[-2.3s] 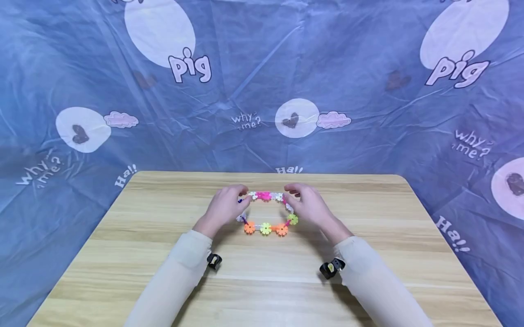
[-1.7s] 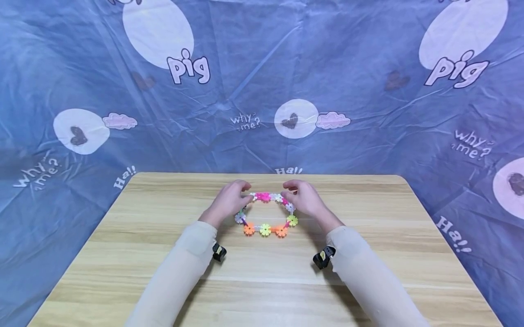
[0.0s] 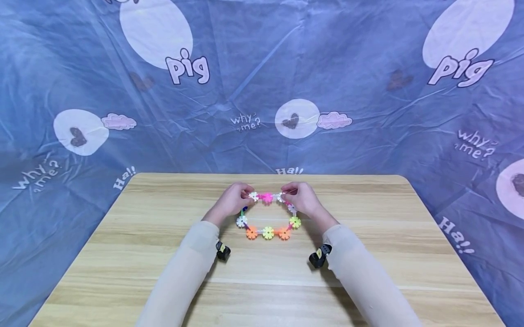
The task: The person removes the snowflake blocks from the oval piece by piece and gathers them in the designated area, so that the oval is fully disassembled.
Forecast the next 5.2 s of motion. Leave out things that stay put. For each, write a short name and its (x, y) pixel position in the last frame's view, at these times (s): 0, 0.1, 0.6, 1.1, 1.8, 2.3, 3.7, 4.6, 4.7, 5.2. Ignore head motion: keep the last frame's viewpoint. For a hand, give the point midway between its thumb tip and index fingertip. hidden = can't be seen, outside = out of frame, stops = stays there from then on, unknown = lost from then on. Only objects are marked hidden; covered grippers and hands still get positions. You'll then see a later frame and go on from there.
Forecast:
left hand: (258, 197) (258, 197) (259, 197) (259, 197) (262, 199) (271, 201) (275, 209) stops
right hand: (287, 194) (287, 194) (290, 192) (285, 200) (284, 204) (284, 203) (281, 208) stops

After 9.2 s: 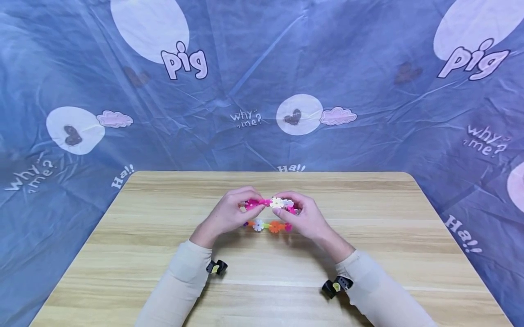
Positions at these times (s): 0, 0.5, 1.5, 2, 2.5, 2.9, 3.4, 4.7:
pink snowflake block: (264, 202) (266, 200) (268, 196) (265, 196) (265, 197) (262, 197) (258, 194) (226, 186)
left hand: (269, 209) (269, 205) (272, 201) (273, 202) (273, 203) (271, 203) (266, 200) (229, 185)

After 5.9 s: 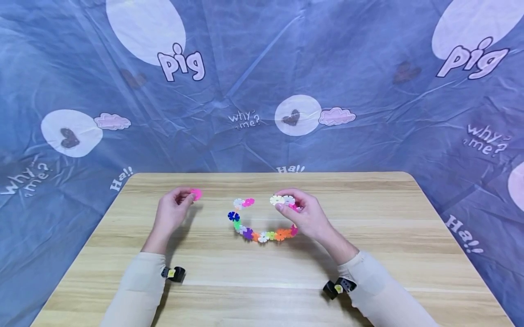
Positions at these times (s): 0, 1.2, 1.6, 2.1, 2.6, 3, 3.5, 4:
pink snowflake block: (196, 194) (182, 201) (179, 203) (180, 204) hidden hidden hidden hidden
left hand: (196, 194) (182, 202) (177, 204) (177, 204) (186, 203) (193, 201) (204, 198) (212, 198)

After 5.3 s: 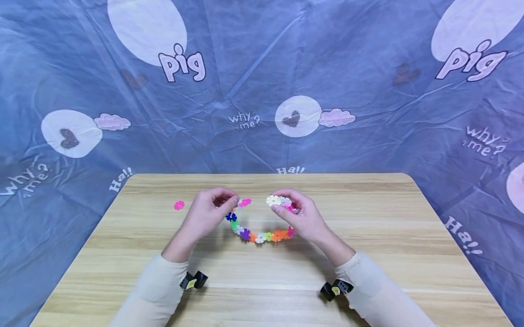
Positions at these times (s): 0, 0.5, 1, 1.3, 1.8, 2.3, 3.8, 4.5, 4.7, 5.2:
white snowflake block: (273, 201) (271, 201) (268, 203) (268, 204) (263, 202) (259, 198) (255, 201) (244, 197) (239, 194) (225, 189)
left hand: (242, 201) (256, 205) (266, 208) (266, 210) (263, 206) (260, 200) (261, 204) (247, 198) (242, 196) (227, 189)

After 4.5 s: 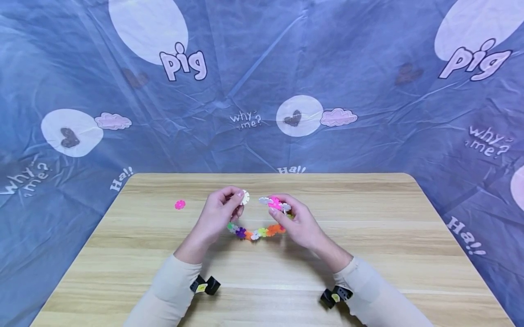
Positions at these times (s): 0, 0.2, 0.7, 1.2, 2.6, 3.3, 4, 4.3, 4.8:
white snowflake block: (245, 197) (240, 193) (226, 189) (209, 191) (194, 193) (192, 198) (191, 202) stops
left hand: (248, 198) (243, 196) (228, 189) (208, 191) (193, 192) (191, 197) (190, 202) (190, 201) (191, 196)

